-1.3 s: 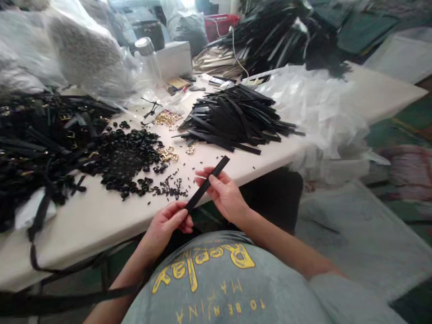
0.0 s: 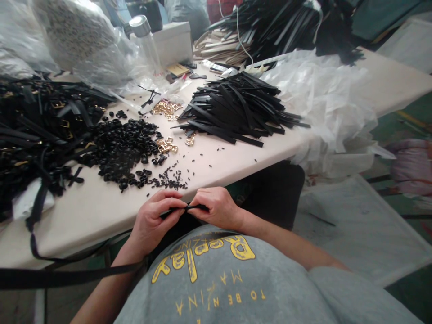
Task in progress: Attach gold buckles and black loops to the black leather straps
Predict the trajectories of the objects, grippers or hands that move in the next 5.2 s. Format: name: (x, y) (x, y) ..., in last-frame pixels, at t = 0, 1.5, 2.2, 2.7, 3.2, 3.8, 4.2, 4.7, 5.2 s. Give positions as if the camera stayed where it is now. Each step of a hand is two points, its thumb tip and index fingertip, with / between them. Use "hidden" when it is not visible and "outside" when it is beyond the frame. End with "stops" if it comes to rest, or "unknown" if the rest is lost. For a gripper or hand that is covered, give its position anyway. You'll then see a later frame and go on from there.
black leather strap: (188, 207) (189, 194) (197, 192) (187, 178) (188, 197) (191, 194) (208, 164) (207, 166) (195, 170)
small black loop: hidden hidden hidden (168, 179) (182, 196) (185, 194) hidden hidden hidden
left hand: (180, 208)/(185, 209) (183, 194)/(184, 202) (145, 161)/(146, 163) (166, 179)/(166, 182) (182, 200)/(179, 195) (183, 193)/(179, 196) (175, 157)/(173, 157) (175, 144)/(174, 150) (172, 143)/(169, 146)
right hand: (188, 210)/(194, 211) (184, 198)/(186, 195) (195, 193)/(198, 197) (180, 177)/(184, 181) (183, 200)/(190, 201) (184, 201)/(185, 197) (210, 168)/(210, 174) (208, 170)/(209, 175) (194, 167)/(195, 175)

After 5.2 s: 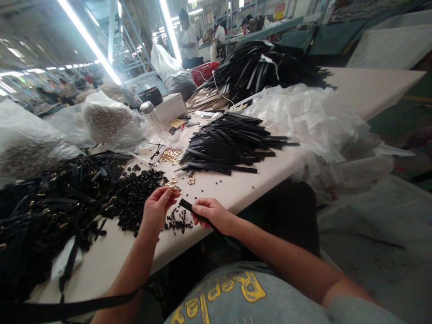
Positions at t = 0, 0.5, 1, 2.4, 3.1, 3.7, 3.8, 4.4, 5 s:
black leather strap: (193, 211) (192, 228) (195, 219) (197, 231) (190, 232) (189, 238) (189, 237) (192, 232) (191, 242)
gold buckle: (173, 189) (172, 210) (185, 219) (188, 228) (184, 231) (187, 237) (188, 237) (187, 232) (190, 243)
left hand: (172, 189)/(172, 191) (162, 210)/(167, 210) (182, 220)/(184, 212) (186, 233)/(184, 230) (183, 232)/(181, 229) (184, 241)/(178, 239) (184, 240)/(178, 239) (183, 232)/(183, 231) (189, 243)/(191, 226)
right hand: (191, 208)/(195, 215) (183, 217)/(182, 221) (188, 220)/(188, 226) (187, 237)/(193, 239) (192, 238)/(196, 244) (191, 242)/(192, 245) (190, 241)/(195, 246) (189, 239)/(193, 243) (191, 245)/(196, 248)

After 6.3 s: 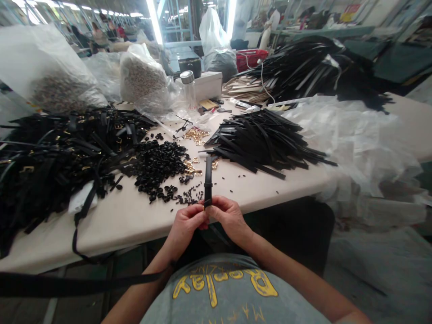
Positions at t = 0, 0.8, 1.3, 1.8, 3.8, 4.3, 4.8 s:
black leather strap: (209, 183) (206, 183) (204, 179) (204, 180) hidden hidden (205, 208)
small black loop: (208, 184) (208, 189) (206, 185) (207, 188) hidden hidden (207, 213)
small black loop: hidden (168, 188) (196, 192) (204, 197) hidden hidden hidden
left hand: (210, 212)/(208, 219) (173, 188)/(173, 189) (196, 195)/(193, 198) (203, 198)/(200, 202) unknown
right hand: (205, 207)/(202, 208) (207, 207)/(212, 211) (207, 203)/(211, 208) (210, 204)/(216, 211) unknown

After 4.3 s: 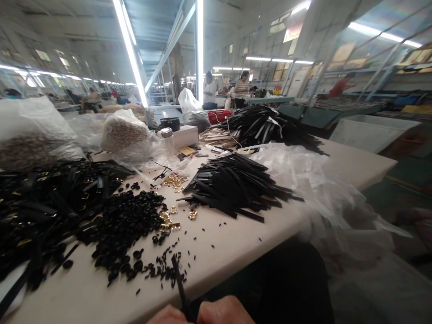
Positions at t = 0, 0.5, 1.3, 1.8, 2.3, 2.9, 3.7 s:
black leather strap: hidden (182, 279) (169, 292) (168, 305) (166, 303) (167, 306) (162, 285)
small black loop: hidden (184, 287) (184, 300) hidden hidden hidden hidden

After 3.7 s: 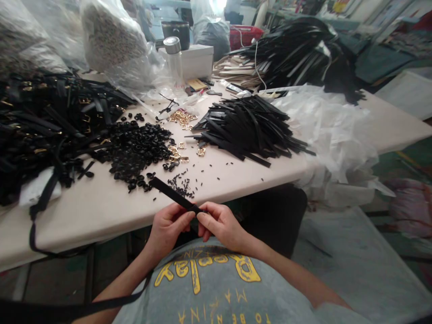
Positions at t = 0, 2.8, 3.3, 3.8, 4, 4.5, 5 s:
black leather strap: (177, 196) (139, 196) hidden hidden hidden hidden hidden
left hand: (194, 213)/(195, 208) (145, 198)/(162, 196) unknown

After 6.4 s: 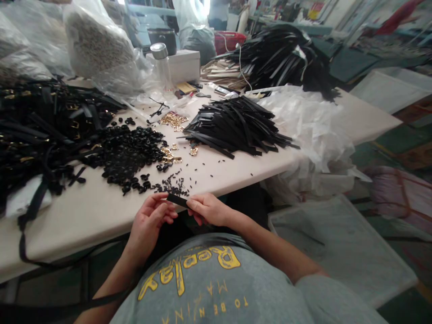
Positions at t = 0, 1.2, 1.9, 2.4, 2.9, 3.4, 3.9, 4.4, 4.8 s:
black leather strap: (181, 202) (185, 211) (183, 206) (184, 209) (191, 207) (197, 195) (190, 185) (188, 193) (184, 197)
gold buckle: hidden hidden hidden hidden (169, 158) (159, 161) (157, 183) (169, 195) (172, 195)
left hand: (168, 204)/(166, 198) (175, 212)/(181, 210) (171, 205)/(171, 217) (176, 208)/(176, 219) (167, 160)/(168, 160) (163, 158)/(155, 160) (162, 184)/(155, 185) (170, 195)/(168, 194) (173, 199)/(171, 195)
right hand: (185, 203)/(192, 216) (182, 215)/(184, 214) (181, 215)/(183, 208) (182, 211)/(183, 211) (190, 207)/(191, 209) (196, 196)/(195, 197) (183, 189)/(183, 188) (181, 195)/(181, 195) (181, 203)/(183, 201)

